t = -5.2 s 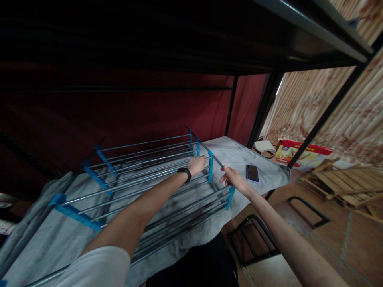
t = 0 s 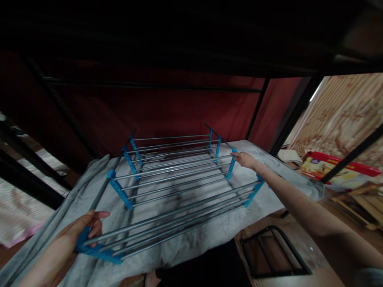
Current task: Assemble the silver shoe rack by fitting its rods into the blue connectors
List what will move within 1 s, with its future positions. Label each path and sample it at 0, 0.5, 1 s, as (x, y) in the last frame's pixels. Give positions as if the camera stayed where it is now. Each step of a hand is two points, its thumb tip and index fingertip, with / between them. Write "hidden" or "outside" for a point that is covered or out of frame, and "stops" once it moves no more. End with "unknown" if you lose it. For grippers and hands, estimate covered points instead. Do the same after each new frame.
silver shoe rack with blue connectors: (177, 183) (175, 186) (179, 191)
right hand: (235, 159)/(230, 154) (234, 157)/(232, 154) (256, 164)/(248, 168)

